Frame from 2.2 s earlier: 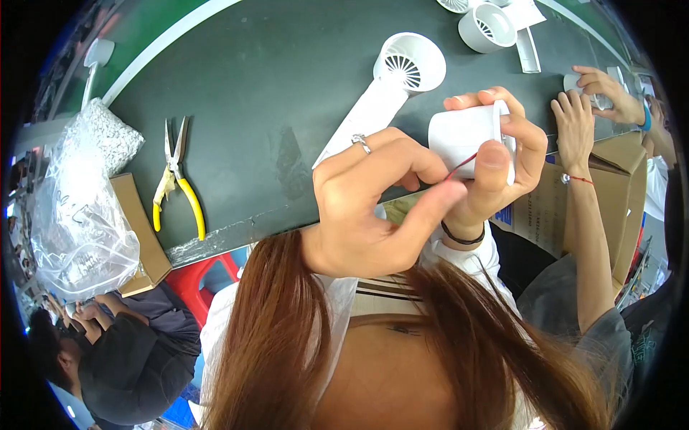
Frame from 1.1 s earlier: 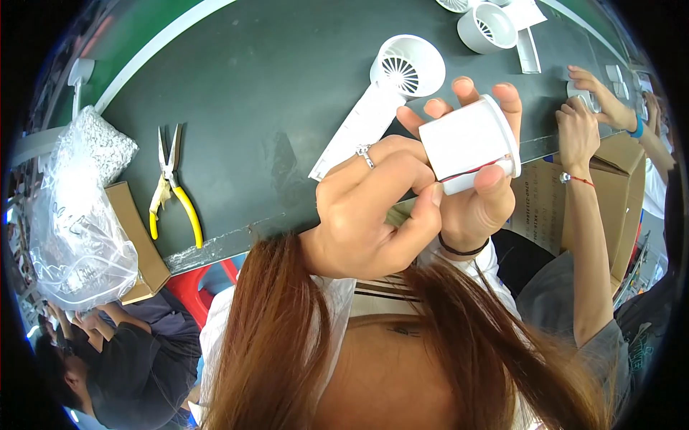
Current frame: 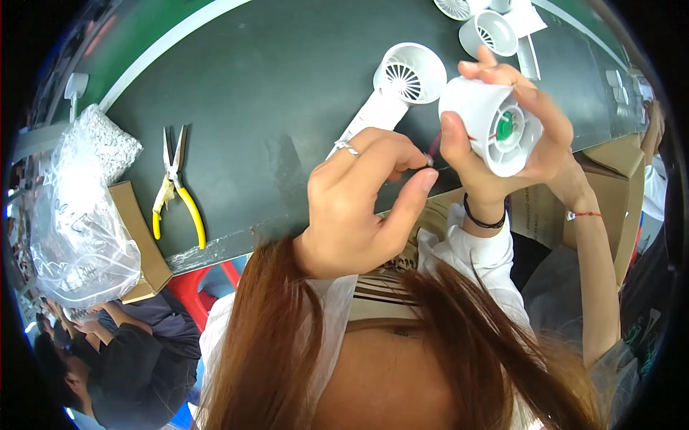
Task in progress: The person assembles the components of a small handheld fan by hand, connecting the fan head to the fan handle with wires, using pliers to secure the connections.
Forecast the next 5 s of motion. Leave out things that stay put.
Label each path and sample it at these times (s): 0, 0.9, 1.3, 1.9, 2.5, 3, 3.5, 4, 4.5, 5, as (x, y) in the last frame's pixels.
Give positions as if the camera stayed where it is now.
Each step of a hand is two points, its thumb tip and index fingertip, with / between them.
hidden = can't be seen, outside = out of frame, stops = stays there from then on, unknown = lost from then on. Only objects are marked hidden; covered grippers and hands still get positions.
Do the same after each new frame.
white cylindrical motor housing with wires: (490, 123) (460, 57) (448, 48) (443, 55) (442, 56) (435, 52) (447, 68) (444, 73) (458, 78) (484, 89)
white fan shell with handle: (388, 104) (391, 101) (389, 93) (390, 97) (393, 98) (398, 95) (402, 99) (397, 101) (391, 84) (391, 84)
left hand: (419, 173)/(413, 164) (368, 162)/(362, 106) (371, 154)/(361, 97) (373, 158)/(363, 101) (381, 113)/(388, 96) (399, 109)/(388, 107) (397, 112)/(390, 103) (394, 115)/(388, 104) (430, 115)/(417, 106) (411, 110)/(402, 108)
right hand: (441, 114)/(520, 78) (414, 54)/(472, 14) (407, 42)/outside (401, 55)/(438, 10) (400, 57)/(429, 15) (409, 51)/(435, 13) (408, 62)/(433, 22) (406, 74)/(425, 21) (426, 100)/(455, 30) (457, 104)/(452, 53)

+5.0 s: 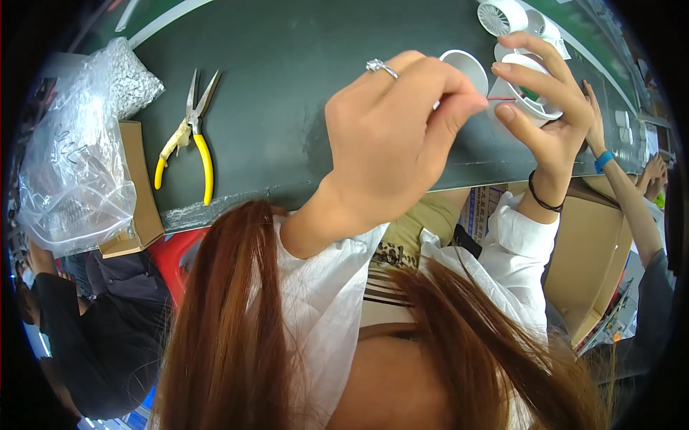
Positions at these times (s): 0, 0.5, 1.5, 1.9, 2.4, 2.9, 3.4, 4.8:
white cylindrical motor housing with wires: (525, 95) (537, 92) (509, 86) (500, 84) (492, 75) (477, 72) (486, 76) (478, 94)
white fan shell with handle: (458, 80) (458, 80) (436, 104) (434, 98) (433, 92) (432, 89) (434, 95) (441, 103)
left hand: (466, 95)/(459, 92) (464, 109)/(459, 105) (421, 151)/(424, 99) (433, 123)/(424, 109) (435, 112)/(422, 103) (431, 106)/(423, 101) (424, 111)/(418, 108) (432, 130)/(427, 114)
right hand: (496, 106)/(501, 61) (504, 99)/(500, 68) (484, 83)/(477, 78) (479, 92)/(470, 86) (485, 90)/(475, 79) (481, 95)/(464, 69) (485, 101)/(457, 54) (476, 119)/(464, 60)

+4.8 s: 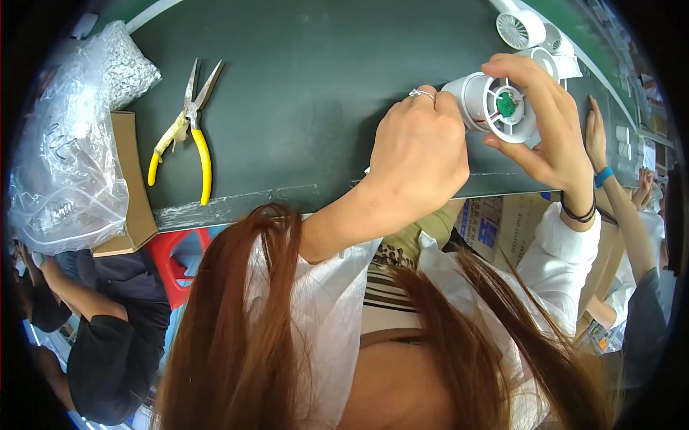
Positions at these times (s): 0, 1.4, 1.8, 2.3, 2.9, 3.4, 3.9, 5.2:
white cylindrical motor housing with wires: (500, 105) (508, 117) (514, 136) (516, 142) (517, 144) (510, 139) (498, 127) (498, 123)
white fan shell with handle: (459, 110) (467, 117) (472, 125) (475, 128) (477, 132) (477, 130) (473, 132) (465, 142)
left hand: (445, 136)/(442, 119) (454, 142)/(450, 131) (454, 152)/(457, 144) (448, 150)/(456, 147) (448, 153)/(456, 150) (456, 151)/(461, 148) (461, 165)/(459, 152) (440, 169)/(432, 167)
right hand: (494, 130)/(490, 70) (494, 148)/(499, 81) (497, 158)/(506, 100) (496, 159)/(506, 99) (495, 159)/(509, 99) (484, 165)/(499, 90) (489, 151)/(489, 90) (466, 157)/(479, 88)

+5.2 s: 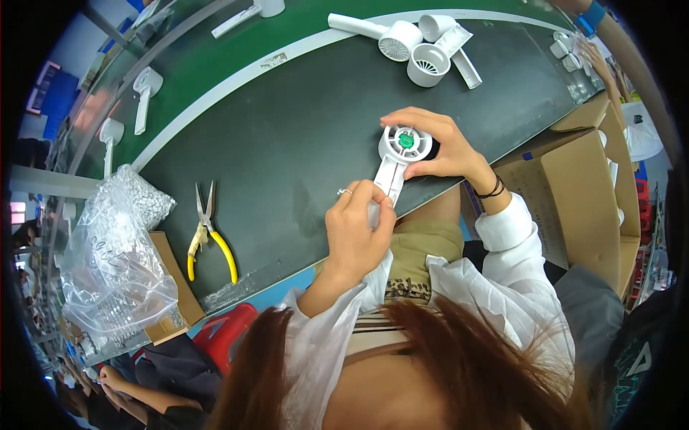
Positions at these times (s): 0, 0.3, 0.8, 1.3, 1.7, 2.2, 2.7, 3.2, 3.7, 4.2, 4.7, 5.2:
white cylindrical motor housing with wires: (406, 142) (412, 110) outside outside outside stops
white fan shell with handle: (393, 170) (397, 143) outside outside outside stops
left hand: (386, 200)/(379, 201) (389, 184)/(382, 190) (301, 53)/(298, 45) (302, 7)/(292, 2) outside unknown
right hand: (403, 180)/(386, 122) (407, 153)/(384, 86) (327, 34)/outside (496, 46)/(486, 28) (511, 67)/(512, 52) unknown

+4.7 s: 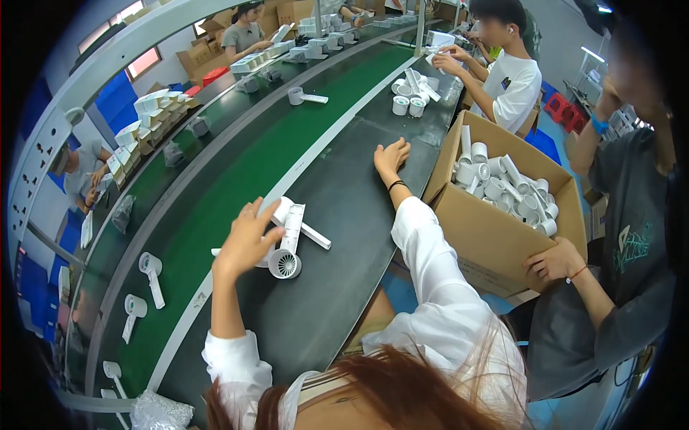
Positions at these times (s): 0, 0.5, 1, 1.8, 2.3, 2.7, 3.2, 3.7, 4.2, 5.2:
white fan shell with handle: (290, 243) (290, 243) (290, 243) (290, 243) (290, 243) (290, 243) (290, 243) (290, 243) (296, 240) (275, 312)
white cylindrical motor housing with wires: (401, 105) (401, 105) (401, 105) (401, 105) (406, 106) (373, 130) (345, 176) (338, 208) stops
white cylindrical motor housing with wires: (417, 107) (417, 107) (417, 107) (417, 107) (423, 112) (393, 128) (367, 170) (368, 193) stops
left hand: (282, 232)/(276, 203) (356, 322)/(374, 301) (318, 331)/(323, 322) (298, 318)/(304, 319) (300, 312)/(305, 314) (294, 321)/(299, 320) (306, 336)/(308, 332) (286, 312)/(285, 307) (313, 264)/(283, 239) (299, 345)/(275, 288)
right hand: (381, 147)/(403, 138) (402, 139)/(410, 135) (405, 135)/(415, 132) (411, 116)/(429, 117) (409, 122)/(413, 127) (385, 134)/(386, 141) (363, 178)/(361, 189) (363, 217)/(374, 209) (351, 208)/(327, 194) (334, 213)/(336, 185)

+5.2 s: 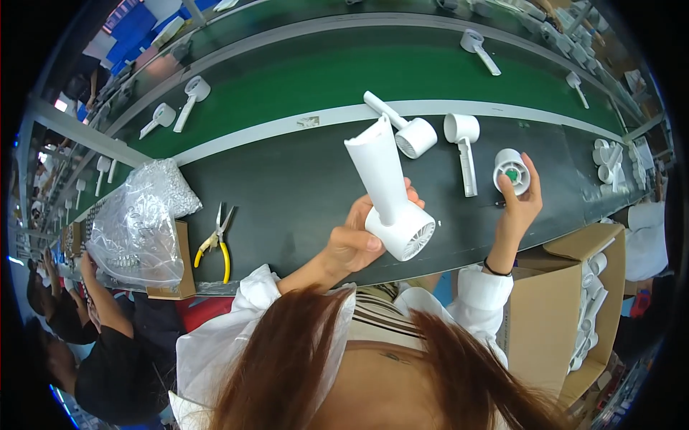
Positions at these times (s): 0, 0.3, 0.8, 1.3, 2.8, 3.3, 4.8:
white fan shell with handle: (390, 200) (372, 190) (381, 185) (401, 188) (398, 227) (390, 218) (381, 217)
white cylindrical motor housing with wires: (510, 172) (491, 183) (456, 212) (463, 211) (448, 175) (438, 163) (415, 183)
left hand: (376, 251)/(407, 179) (345, 225)/(403, 181) (337, 201)/(411, 182) (353, 215)/(415, 192) (407, 247)/(364, 199) (392, 230)/(366, 184) (400, 212)/(397, 211)
right hand: (502, 174)/(522, 157) (505, 190)/(497, 169) (469, 216)/(459, 195) (480, 217)/(464, 193) (466, 176)/(446, 155) (444, 159)/(436, 148) (430, 163)/(401, 179)

